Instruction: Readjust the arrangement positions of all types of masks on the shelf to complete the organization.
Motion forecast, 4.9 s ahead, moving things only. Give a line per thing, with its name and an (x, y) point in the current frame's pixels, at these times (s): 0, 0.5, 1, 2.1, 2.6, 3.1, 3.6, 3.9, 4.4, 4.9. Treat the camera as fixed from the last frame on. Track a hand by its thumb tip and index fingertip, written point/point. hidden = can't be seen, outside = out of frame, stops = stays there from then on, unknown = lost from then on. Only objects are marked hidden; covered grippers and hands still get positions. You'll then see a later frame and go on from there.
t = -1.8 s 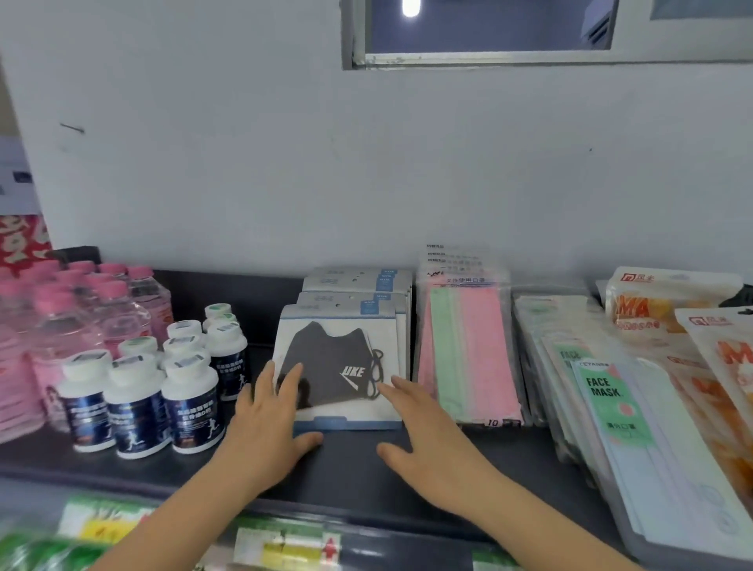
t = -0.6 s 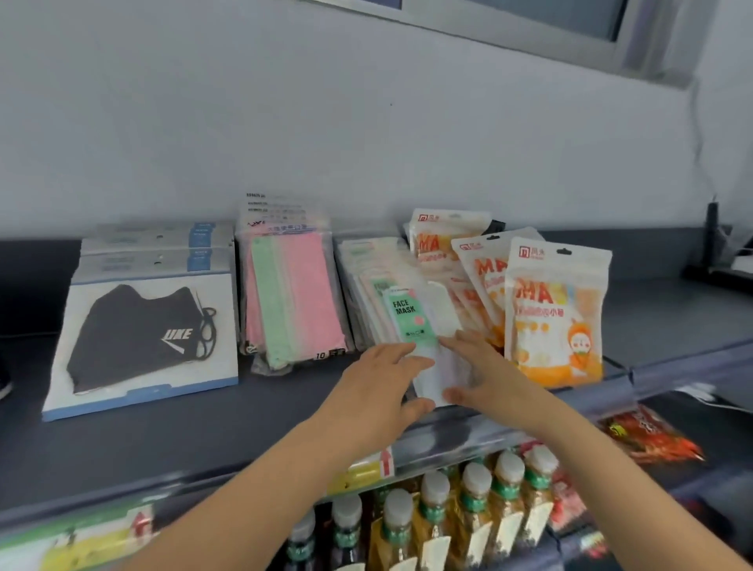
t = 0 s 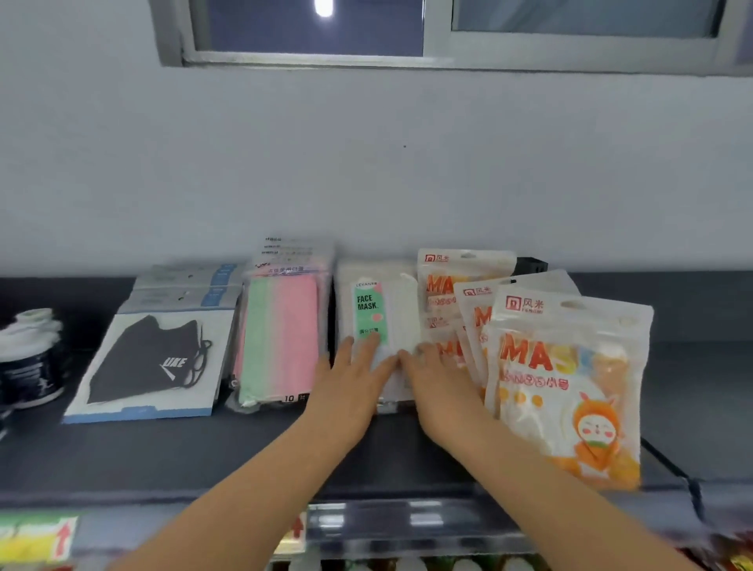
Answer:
stack of pastel FACE MASK packs: (379, 326) (383, 310) (382, 312) (391, 354) stops
stack of orange cartoon mask pouches: (547, 377) (543, 369) (546, 372) (541, 377) (544, 373) (533, 373) (531, 349) (504, 348) (492, 352) (498, 369)
left hand: (369, 388)/(393, 341) (370, 359)/(382, 332) (381, 366)/(398, 339) (516, 363)/(482, 344) (539, 382)/(475, 325) (520, 373)/(449, 326) (515, 382)/(484, 296) (495, 366)/(448, 276) (492, 349)/(428, 275) (464, 321)/(420, 283)
right hand: (421, 391)/(398, 343) (498, 389)/(485, 349) (517, 385)/(518, 332) (553, 389)/(613, 322) (568, 368)/(572, 341) (557, 359)/(565, 336) (552, 357)/(564, 313) (513, 350)/(542, 296) (495, 353)/(536, 288) (530, 362)/(552, 372)

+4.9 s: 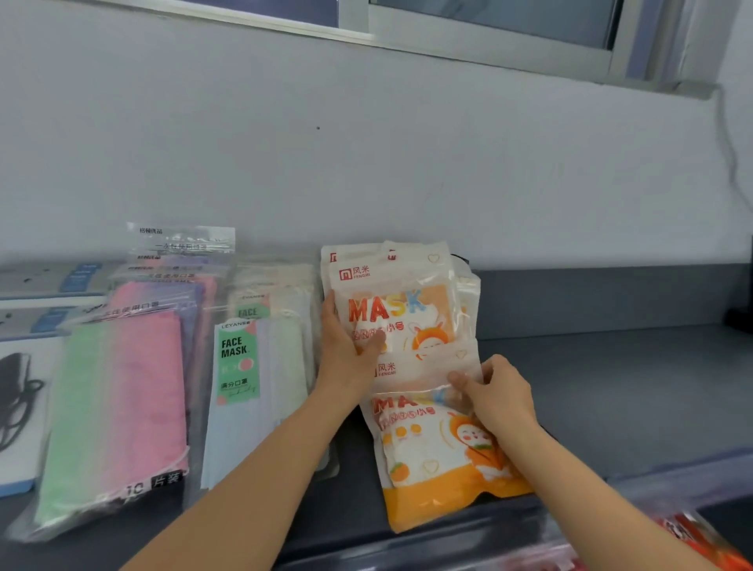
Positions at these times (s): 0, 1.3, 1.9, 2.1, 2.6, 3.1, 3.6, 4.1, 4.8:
stack of orange cartoon mask pouches: (421, 377) (417, 363) (422, 369) (422, 389) (432, 408) (422, 401) (436, 402) (435, 396) (407, 377)
single orange cartoon mask pouch: hidden hidden hidden hidden (474, 351) (473, 350) (469, 342) (480, 299) (471, 395)
left hand: (382, 329)/(334, 287) (415, 350)/(350, 297) (427, 352)/(351, 288) (430, 365)/(383, 291) (436, 398)/(372, 313) (455, 420)/(363, 333) (450, 419)/(361, 330) (449, 412)/(365, 330) (378, 344)/(384, 337)
right hand: (451, 370)/(472, 379) (461, 301)/(453, 328) (429, 338)/(428, 325) (433, 342)/(431, 332) (493, 302)/(481, 322) (471, 304)/(449, 337) (448, 356)/(445, 343) (515, 315)/(509, 311) (528, 397)/(527, 406)

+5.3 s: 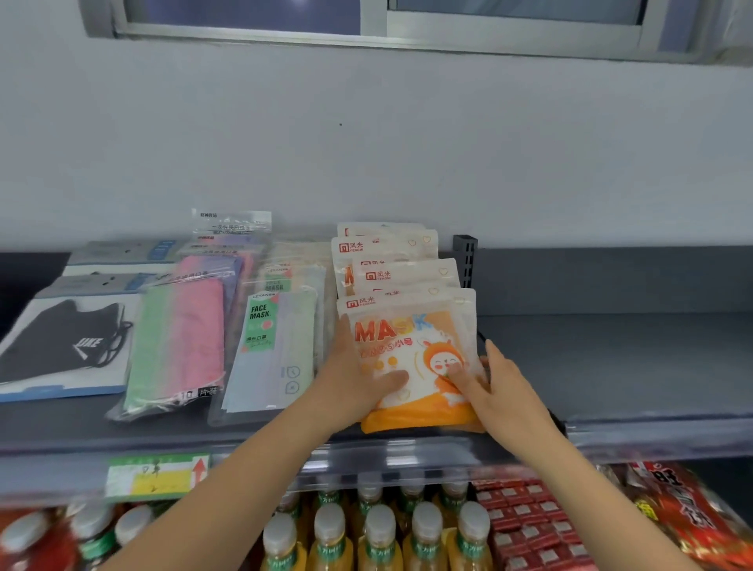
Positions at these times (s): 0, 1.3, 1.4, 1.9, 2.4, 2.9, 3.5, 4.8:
stack of pastel FACE MASK packs: (273, 347) (273, 347) (273, 347) (273, 347) (273, 347) (273, 347) (280, 338) (234, 333)
stack of orange cartoon mask pouches: (398, 300) (396, 287) (393, 288) (402, 288) (402, 282) (404, 282) (410, 289) (410, 289)
single orange cartoon mask pouch: (415, 360) (424, 344) (421, 345) (418, 358) (418, 357) (419, 361) (418, 353) (418, 353)
left hand: (408, 371)/(376, 307) (404, 385)/(379, 328) (406, 382)/(375, 328) (400, 350)/(374, 315) (357, 232)/(325, 239) (376, 240)/(364, 247) (249, 264)/(234, 243) (157, 390)/(168, 329)
right hand: (444, 364)/(474, 338) (442, 402)/(454, 330) (442, 394)/(468, 323) (442, 345)/(485, 316) (459, 237)/(464, 249) (451, 226)/(434, 255) (289, 243)/(314, 230) (207, 355)/(236, 311)

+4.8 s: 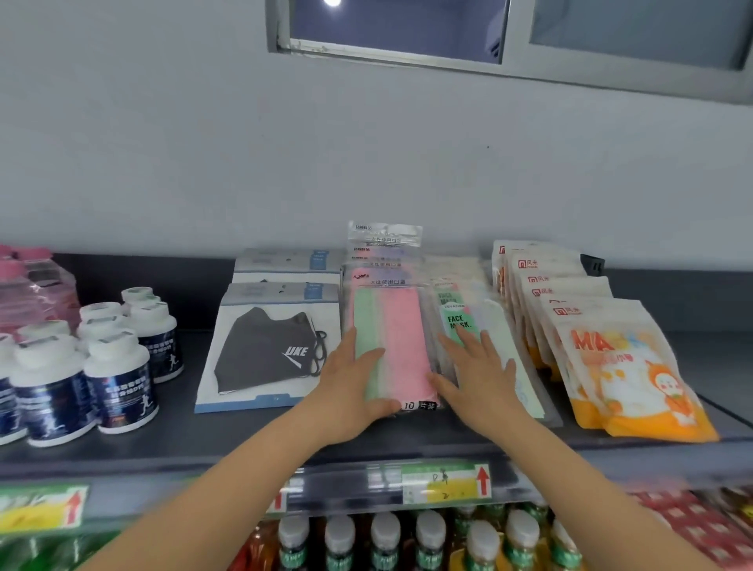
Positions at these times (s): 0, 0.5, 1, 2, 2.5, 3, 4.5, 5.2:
stack of black UKE mask packs: (273, 347) (274, 346) (266, 344) (239, 386) (239, 386) (239, 386) (265, 299) (261, 323)
left hand: (401, 400)/(382, 340) (294, 395)/(292, 348) (279, 389)/(300, 350) (370, 406)/(378, 371) (394, 393)/(378, 340) (375, 404)/(366, 352) (257, 353)/(264, 294) (267, 383)/(251, 312)
right hand: (429, 367)/(441, 324) (333, 397)/(341, 337) (343, 389)/(355, 333) (441, 393)/(473, 344) (453, 383)/(482, 341) (455, 378)/(478, 338) (298, 358)/(291, 343) (295, 376)/(280, 357)

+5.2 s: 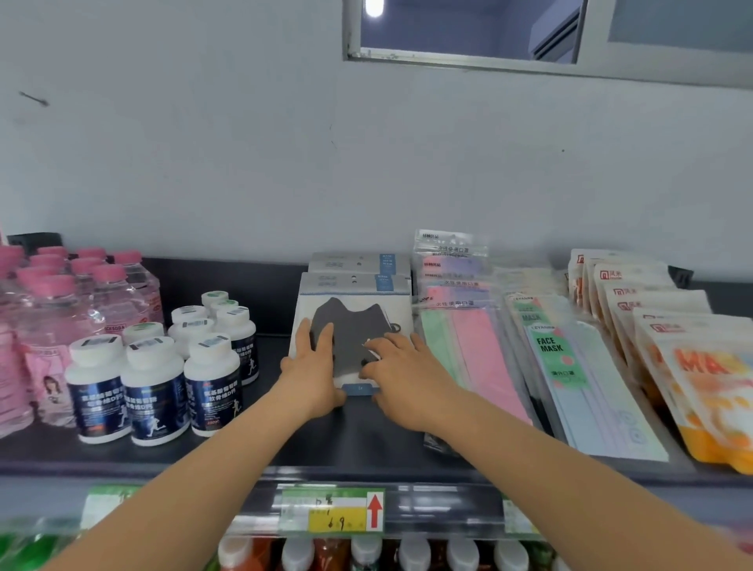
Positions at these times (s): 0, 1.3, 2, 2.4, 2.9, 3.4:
stack of black UKE mask packs: (352, 331) (353, 342) (338, 356) stops
stack of pink and green mask packs: (471, 359) (471, 359) (475, 382) (455, 349) (452, 336) (458, 356)
left hand: (344, 391)/(327, 318) (330, 352)/(294, 316) (473, 403)/(443, 329) (461, 332)/(439, 335) (472, 351)/(409, 310) (481, 377)/(425, 308)
right hand: (376, 386)/(358, 365) (416, 340)/(405, 308) (487, 424)/(491, 325) (473, 414)/(490, 329) (472, 400)/(488, 325) (481, 432)/(479, 353)

